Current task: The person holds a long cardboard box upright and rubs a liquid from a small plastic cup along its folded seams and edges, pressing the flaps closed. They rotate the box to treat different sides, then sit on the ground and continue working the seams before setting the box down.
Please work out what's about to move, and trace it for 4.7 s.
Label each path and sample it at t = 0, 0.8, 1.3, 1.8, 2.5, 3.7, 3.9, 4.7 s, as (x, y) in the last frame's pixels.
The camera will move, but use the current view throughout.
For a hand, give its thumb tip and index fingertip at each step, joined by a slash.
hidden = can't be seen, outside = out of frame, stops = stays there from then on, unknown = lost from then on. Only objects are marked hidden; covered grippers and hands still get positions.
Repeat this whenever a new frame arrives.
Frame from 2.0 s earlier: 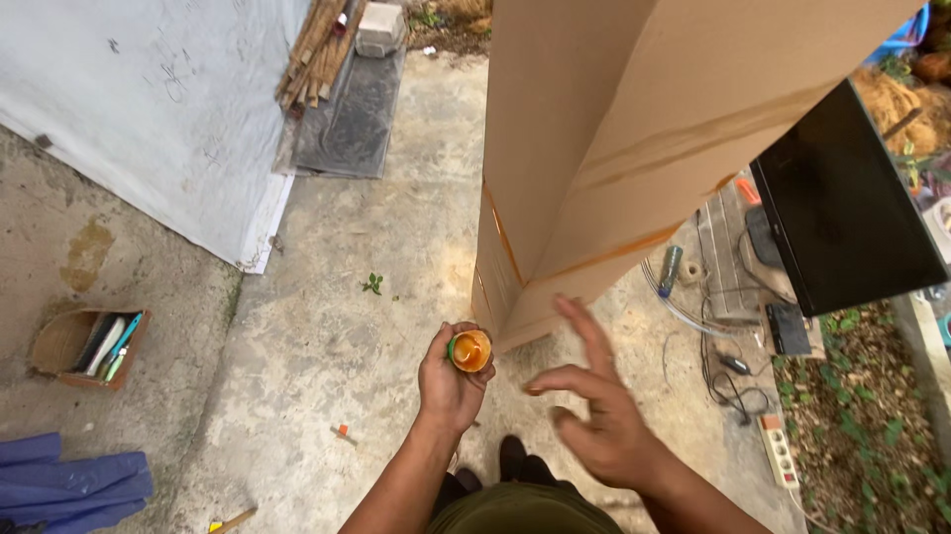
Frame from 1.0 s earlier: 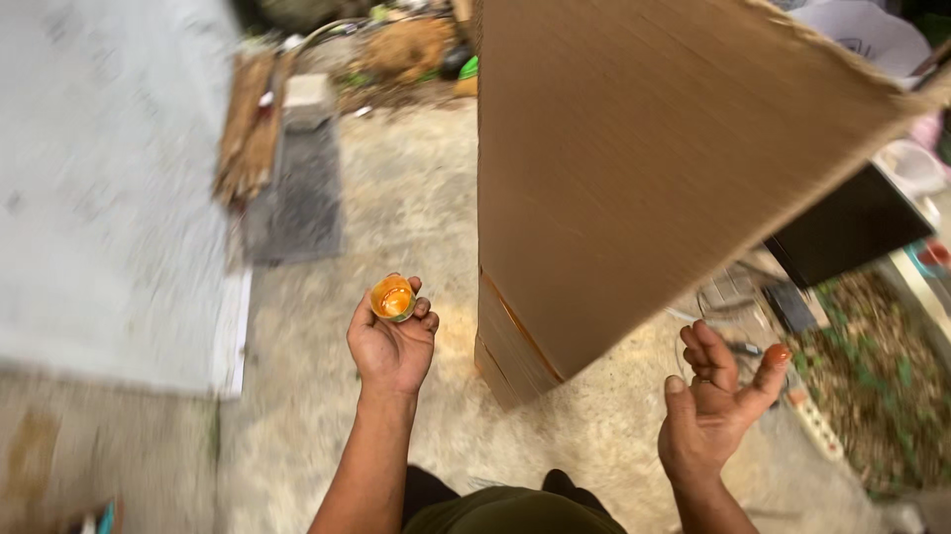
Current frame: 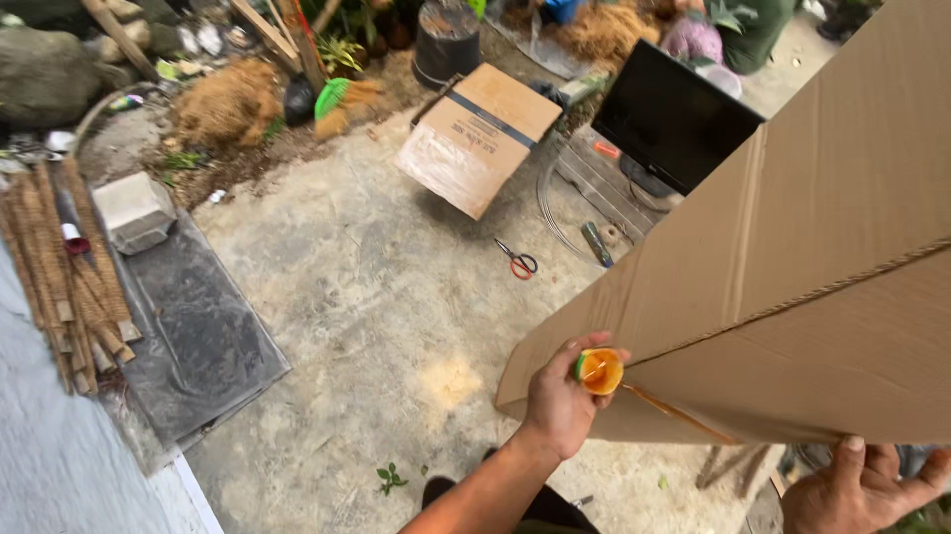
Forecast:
small plastic cup of orange glue: (599, 371) (538, 323) (454, 310) (454, 323) (450, 309) (604, 356) (601, 358) (604, 369)
long cardboard box: (758, 311) (820, 394) (818, 341) (818, 341) (818, 341) (826, 355) (819, 368) (832, 376)
left hand: (574, 344)/(603, 340) (526, 307)/(551, 307) (452, 286)/(479, 276) (455, 287)/(480, 279) (451, 285)/(472, 280) (594, 323)/(630, 316) (598, 324)/(631, 323) (594, 332)/(635, 337)
right hand: (851, 437)/outside (789, 471)/(897, 493) (763, 440)/(807, 399) (818, 423)/(815, 371) (773, 495)/(789, 443) (880, 480)/outside (858, 475)/outside (671, 411)/(752, 403)

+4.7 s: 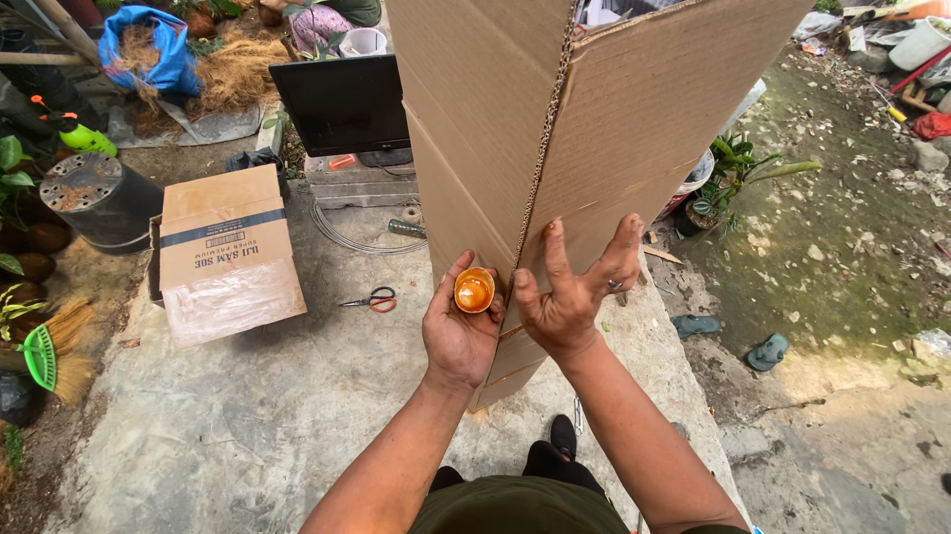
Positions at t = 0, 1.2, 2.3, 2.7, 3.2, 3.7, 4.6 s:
small plastic cup of orange glue: (474, 291) (447, 308) (484, 357) (479, 368) (433, 358) (373, 390) (351, 399)
long cardboard box: (557, 171) (573, 197) (555, 188) (555, 188) (555, 188) (519, 196) (485, 215)
left hand: (444, 276)/(470, 252) (429, 288)/(454, 263) (447, 328)/(483, 332) (447, 340)/(478, 344) (413, 336)/(440, 322) (360, 363)/(376, 345) (335, 380)/(350, 360)
right hand: (522, 273)/(550, 223) (536, 273)/(565, 223) (487, 408)/(485, 368) (480, 424)/(479, 392) (637, 362)/(633, 335) (603, 292)/(605, 231) (575, 272)/(543, 225)

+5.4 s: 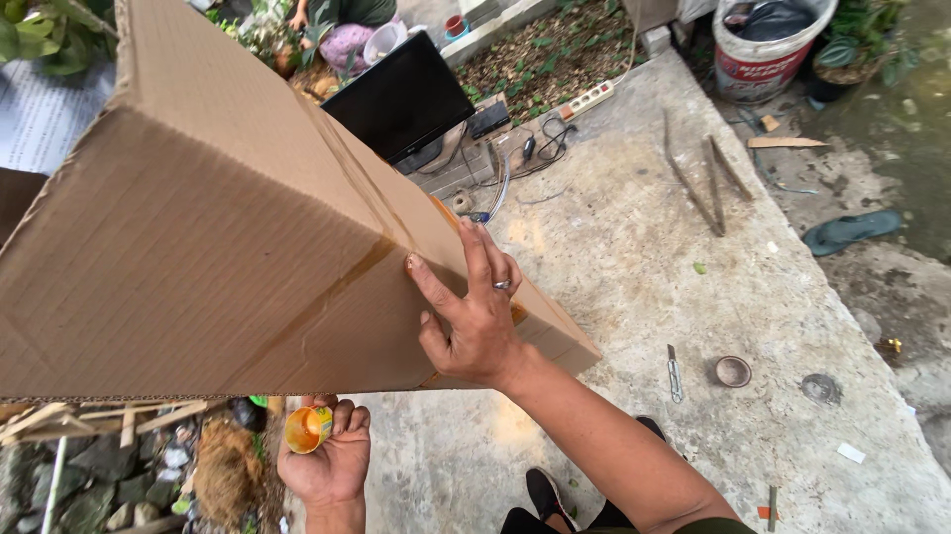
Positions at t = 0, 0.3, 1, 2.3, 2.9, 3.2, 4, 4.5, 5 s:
small plastic cup of orange glue: (308, 429) (313, 412) (345, 382) (361, 364) stops
long cardboard box: (297, 260) (282, 287) (305, 281) (324, 278) (315, 290) (327, 282) (330, 272) stops
left hand: (294, 412)/(309, 395) (296, 393)/(315, 373) (321, 373)/(341, 345) (338, 340)/(357, 316) (337, 344)/(353, 324) (342, 337)/(358, 314) (343, 338)/(358, 314) (341, 341)/(357, 314) (341, 346)/(356, 322)
right hand: (433, 311)/(411, 258) (448, 305)/(444, 250) (478, 273)/(464, 211) (369, 374)/(325, 351) (420, 331)/(403, 278) (359, 355)/(339, 326) (386, 353)/(348, 320) (366, 346)/(332, 321) (404, 340)/(340, 330)

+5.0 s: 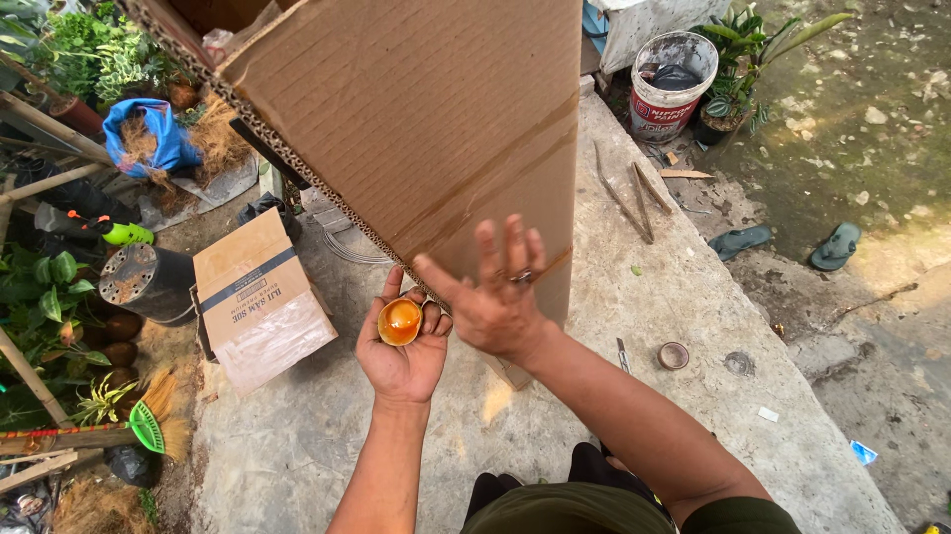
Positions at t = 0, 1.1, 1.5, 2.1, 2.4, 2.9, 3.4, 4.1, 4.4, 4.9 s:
small plastic cup of orange glue: (400, 322) (418, 351) (451, 355) (436, 367) (428, 374) (419, 382) (424, 356) (432, 354) (419, 358) (381, 398)
long cardboard box: (453, 171) (440, 172) (440, 172) (440, 172) (440, 172) (440, 172) (440, 172) (440, 172) (435, 168) (382, 203)
left hand: (378, 298)/(397, 271) (386, 327)/(412, 311) (415, 338)/(447, 330) (401, 350)/(426, 340) (394, 356)/(419, 345) (385, 366)/(409, 354) (391, 338)/(403, 301) (402, 328)/(427, 296) (389, 335)/(410, 299) (344, 375)/(364, 345)
right hand: (473, 273)/(423, 254) (498, 360)/(456, 330) (501, 392)/(450, 369) (555, 295)/(539, 240) (556, 212)/(562, 136) (496, 241)/(492, 184) (442, 280)/(412, 240) (406, 303)/(394, 245) (516, 219)/(488, 172) (494, 258)/(482, 207)

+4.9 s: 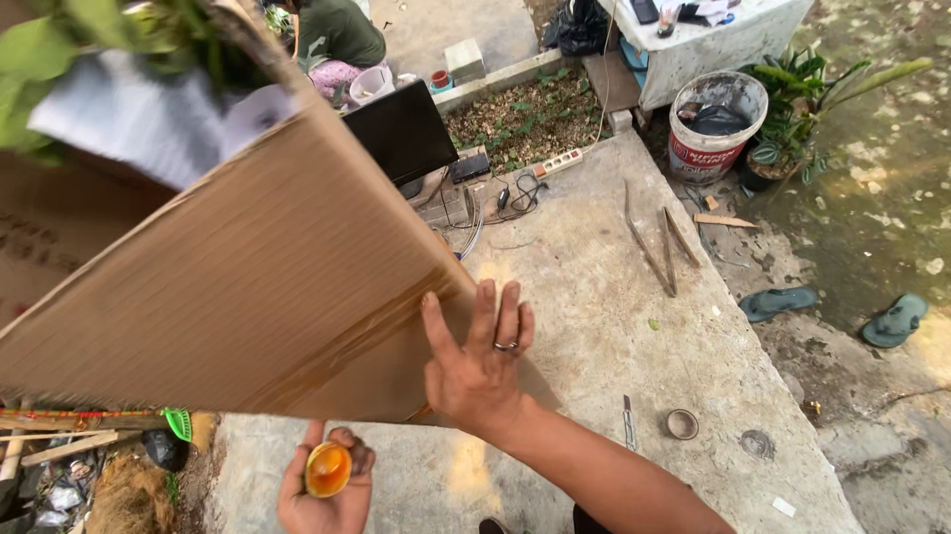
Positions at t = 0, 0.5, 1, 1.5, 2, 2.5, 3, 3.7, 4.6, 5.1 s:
small plastic cup of orange glue: (327, 469) (295, 495) (286, 513) (293, 502) (291, 498) (300, 492) (308, 483) (276, 505) (288, 393) (351, 328)
long cardboard box: (312, 304) (332, 296) (310, 312) (316, 301) (315, 294) (326, 293) (331, 269) (365, 302) stops
left hand: (293, 443)/(320, 411) (271, 467)/(299, 429) (263, 487)/(290, 455) (264, 477)/(291, 453) (265, 465)/(286, 462) (268, 464)/(290, 445) (281, 456)/(308, 443) (255, 486)/(283, 448) (264, 385)/(289, 370) (338, 311)/(362, 307)
right hand: (438, 351)/(425, 303) (469, 347)/(435, 270) (458, 297)/(405, 259) (457, 283)/(418, 273) (427, 300)/(366, 242) (451, 286)/(385, 268) (465, 260)/(429, 266) (591, 363)/(609, 332) (360, 428)/(372, 393) (388, 401)/(413, 371)

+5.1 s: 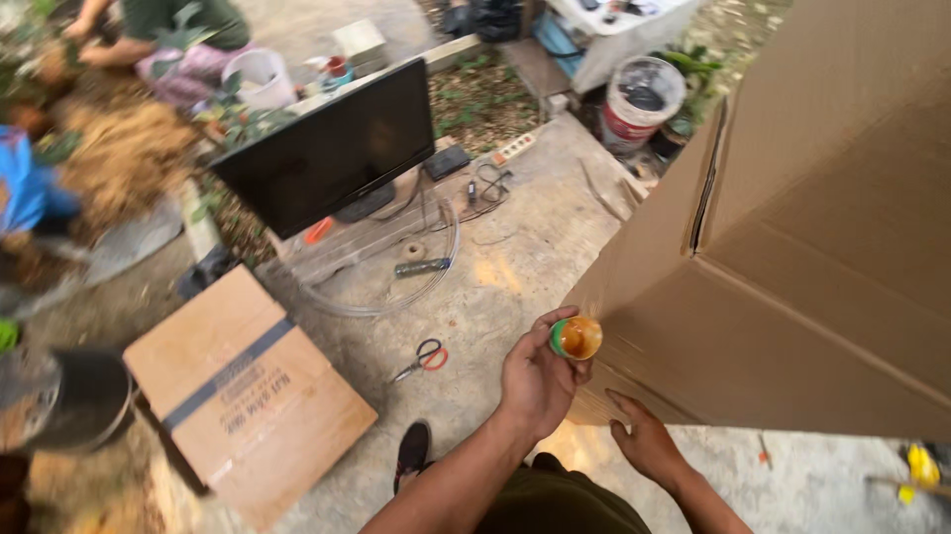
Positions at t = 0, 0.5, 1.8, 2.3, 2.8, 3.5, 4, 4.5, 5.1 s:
small plastic cup of orange glue: (575, 338) (608, 383) (604, 502) (556, 432) (538, 371) (529, 349) (506, 342) (485, 323) (561, 346)
long cardboard box: (758, 274) (758, 274) (758, 274) (758, 274) (758, 274) (758, 274) (758, 274) (758, 274) (830, 320)
left hand: (547, 324)/(573, 311) (584, 352)/(614, 357) (608, 465)/(629, 485) (562, 406)/(590, 422) (552, 342)/(587, 354) (537, 326)/(568, 332) (512, 317)/(549, 325) (489, 301)/(523, 309) (572, 324)/(612, 327)
right hand: (596, 410)/(593, 370) (665, 472)/(695, 434) outside/(586, 522) outside (784, 533)/(900, 521) (738, 448)/(846, 443) (754, 418)/(859, 426) (767, 423)/(893, 457) (874, 496)/outside

